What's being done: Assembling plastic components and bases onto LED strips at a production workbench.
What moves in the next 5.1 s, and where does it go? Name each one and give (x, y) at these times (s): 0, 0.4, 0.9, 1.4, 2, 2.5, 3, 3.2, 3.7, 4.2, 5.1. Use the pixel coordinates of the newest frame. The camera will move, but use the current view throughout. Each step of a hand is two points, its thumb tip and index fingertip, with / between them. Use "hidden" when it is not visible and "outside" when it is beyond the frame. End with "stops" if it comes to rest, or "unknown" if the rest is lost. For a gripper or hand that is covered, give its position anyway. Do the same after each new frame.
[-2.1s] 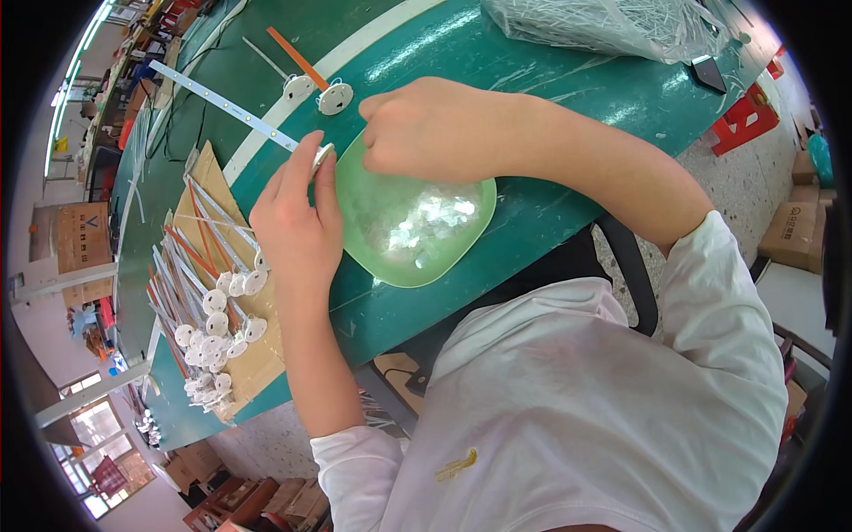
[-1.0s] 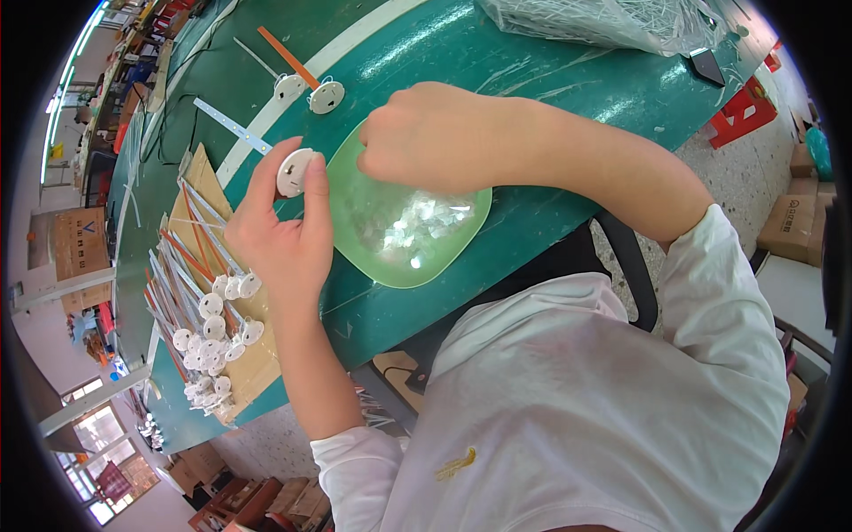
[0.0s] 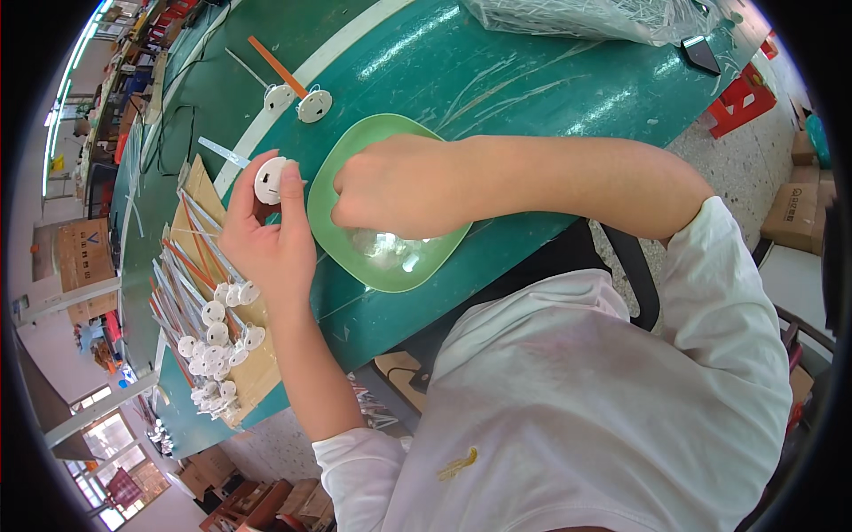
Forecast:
LED strip with round white base: (273, 180) (269, 181) (271, 181) (267, 182) (247, 169) (273, 179) (249, 188) (247, 185) (255, 187) (259, 192) (248, 195)
small clear plastic tab: hidden hidden hidden (318, 174) hidden hidden (304, 171) (297, 169) (305, 166) (305, 169) (291, 170)
left hand: (296, 164)/(282, 155) (292, 165)/(279, 156) (294, 166)/(282, 155) (295, 170)/(277, 149) (277, 178)/(229, 136) (321, 177)/(260, 139) (305, 179)/(245, 143) (299, 176)/(240, 146) (306, 177)/(249, 144) (307, 178)/(253, 147) (290, 176)/(239, 150)
right hand: (390, 214)/(379, 210) (387, 211)/(374, 208) (387, 210)/(373, 214) (336, 171)/(336, 170) (309, 151)/(313, 141) (340, 175)/(322, 154) (327, 161)/(299, 139) (328, 157)/(304, 136) (335, 157)/(312, 142) (334, 158)/(311, 145) (326, 169)/(324, 162)

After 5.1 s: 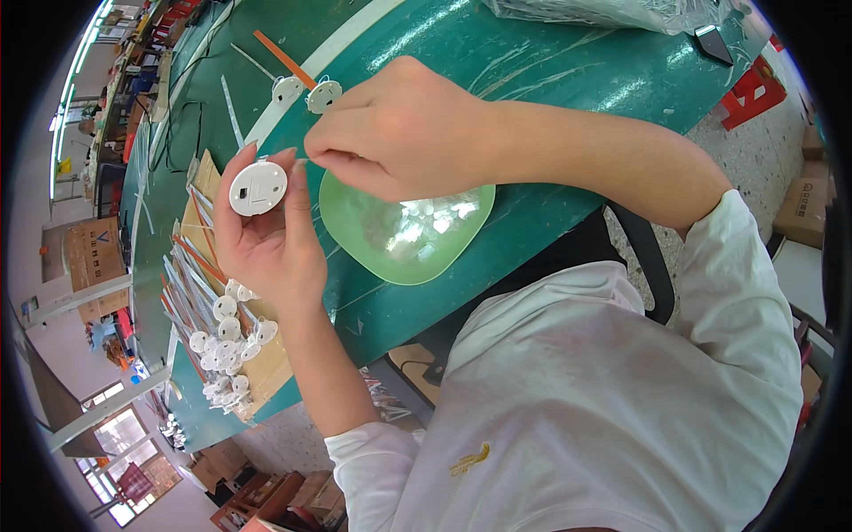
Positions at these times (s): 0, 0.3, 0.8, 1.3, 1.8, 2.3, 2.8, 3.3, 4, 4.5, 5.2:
LED strip with round white base: (258, 188) (252, 192) (271, 142) (280, 148) (282, 149) (287, 149) (285, 160) (229, 201) (216, 217) (207, 228) (207, 228)
orange-backed LED strip with round white base: (322, 96) (322, 96) (322, 96) (322, 96) (322, 96) (322, 96) (322, 96) (322, 96) (345, 94) (308, 183) (304, 183)
left hand: (301, 168)/(248, 142) (295, 172)/(245, 146) (270, 173)/(240, 131) (270, 182)/(259, 139) (270, 182)/(260, 141) (282, 180)/(265, 140) (307, 169)/(274, 140) (247, 191)/(240, 184) (306, 180)/(291, 185) (343, 180)/(288, 123) (344, 178)/(283, 131)
right hand: (338, 160)/(337, 152) (340, 154)/(335, 150) (326, 154)/(324, 151) (325, 145)/(319, 137) (322, 150)/(314, 139) (331, 162)/(327, 148) (339, 173)/(317, 161) (353, 118)/(344, 113) (349, 108)/(347, 90) (328, 191)/(308, 166) (340, 177)/(336, 168)

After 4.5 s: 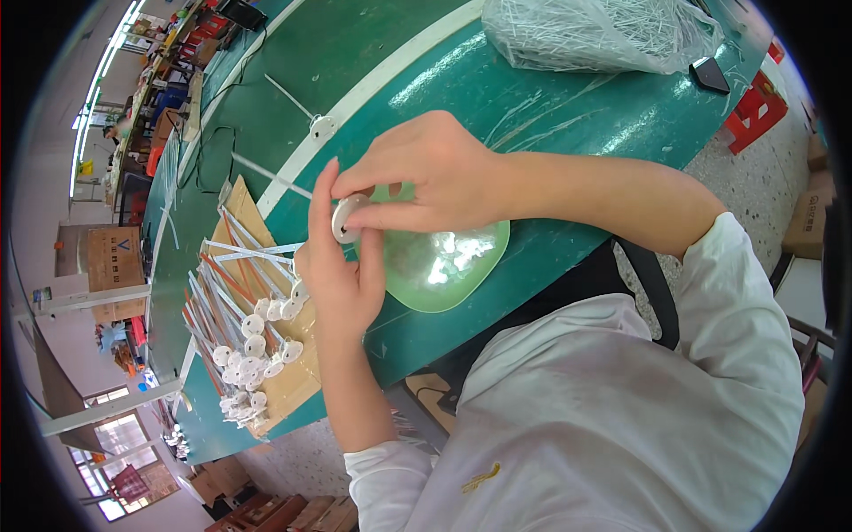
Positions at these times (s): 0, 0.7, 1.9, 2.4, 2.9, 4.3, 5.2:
orange-backed LED strip with round white base: (347, 217) (342, 216) (332, 231) (329, 217) (334, 205) (309, 194) (324, 201)
left hand: (376, 216)/(330, 162) (377, 214)/(323, 167) (365, 213)/(280, 199) (360, 207)/(326, 177) (357, 198)/(340, 176) (347, 194)/(302, 160) (356, 201)/(308, 171)
right hand: (365, 226)/(349, 202) (375, 213)/(373, 206) (387, 215)/(371, 209) (368, 209)/(361, 201) (422, 223)/(412, 220) (364, 191)/(360, 182) (358, 205)/(352, 198)

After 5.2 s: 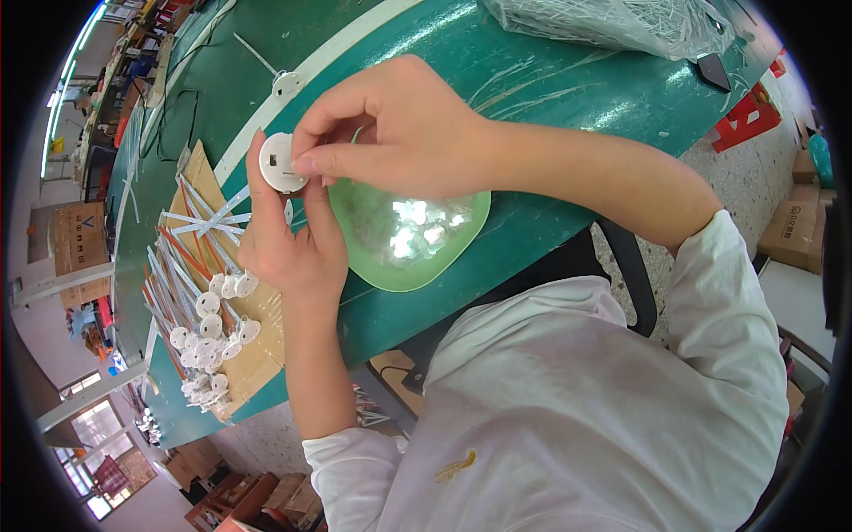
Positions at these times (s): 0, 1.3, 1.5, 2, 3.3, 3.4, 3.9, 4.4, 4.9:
orange-backed LED strip with round white base: (281, 162) (280, 157) (260, 160) hidden hidden hidden hidden hidden hidden
LED strip with round white base: (286, 84) (286, 84) (286, 84) (286, 84) (322, 78) (327, 83) (302, 125) (294, 118) (293, 134)
left hand: (317, 163)/(263, 128) (295, 157)/(264, 127) (270, 165)/(256, 142) (244, 258)/(222, 238) (332, 92)/(336, 85) (332, 97)/(334, 90) (349, 139)/(316, 92) (344, 140)/(341, 121) (334, 134)/(321, 103)
right hand: (318, 167)/(312, 159) (326, 127)/(316, 121) (339, 115)/(328, 111) (335, 132)/(327, 123) (354, 98)/(341, 79) (352, 104)/(345, 83) (334, 133)/(318, 119) (342, 143)/(319, 135) (340, 143)/(316, 133)

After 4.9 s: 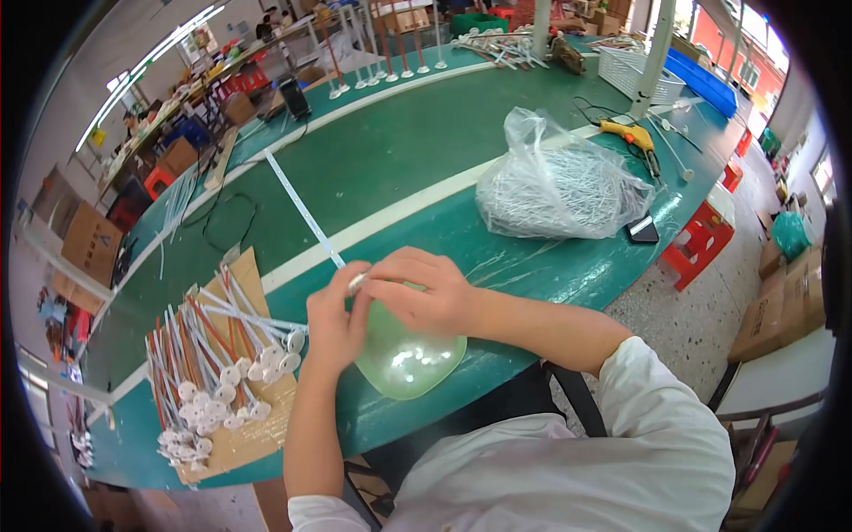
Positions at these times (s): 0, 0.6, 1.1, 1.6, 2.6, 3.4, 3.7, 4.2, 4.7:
LED strip with round white base: (357, 282) (347, 285) (335, 289) (347, 288) (361, 267) (364, 275) (364, 279) (363, 278) (278, 289)
left hand: (373, 288)/(371, 266) (371, 284)/(359, 268) (372, 288)/(357, 265) (383, 292)/(370, 274) (371, 284)/(353, 238) (382, 290)/(369, 242) (378, 291)/(366, 248) (384, 297)/(371, 249) (281, 298)/(283, 272)
right hand: (384, 296)/(377, 287) (406, 349)/(396, 344) (385, 273)/(383, 274) (389, 277)/(387, 275) (389, 267)/(384, 264) (398, 279)/(389, 273) (390, 281)/(389, 277) (391, 279)/(386, 275) (458, 386)/(445, 382)

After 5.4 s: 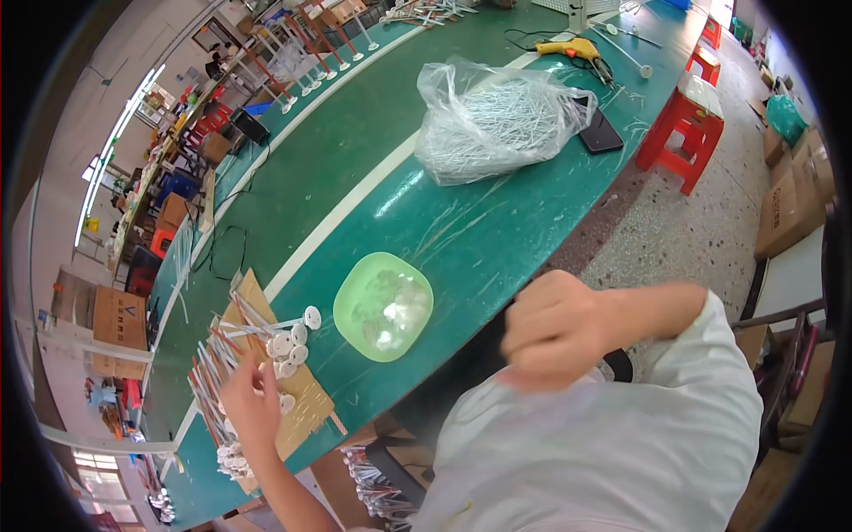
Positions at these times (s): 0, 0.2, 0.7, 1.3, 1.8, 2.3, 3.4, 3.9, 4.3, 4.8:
bunch of orange and white LED strips with bases: (333, 43) (333, 43) (333, 43) (333, 43) (333, 43) (333, 43) (342, 40) (303, 42) (263, 85) (251, 96)
left hand: (273, 366)/(261, 354) (344, 436)/(345, 432) (368, 447)/(367, 447) (339, 368)/(331, 349) (311, 265)/(303, 252) (317, 261)/(305, 244) (320, 258)/(309, 241) (309, 253)/(299, 241) (264, 139)/(268, 135) (257, 145)/(261, 142)
right hand: (506, 363)/(540, 354) (573, 315)/(583, 307) (575, 291)/(585, 281) (588, 333)/(599, 315) (622, 356)/(626, 346) (416, 6)/outside (322, 19)/(336, 16) (281, 23)/(299, 24) (231, 45)/(249, 51) (219, 69)/(240, 74)

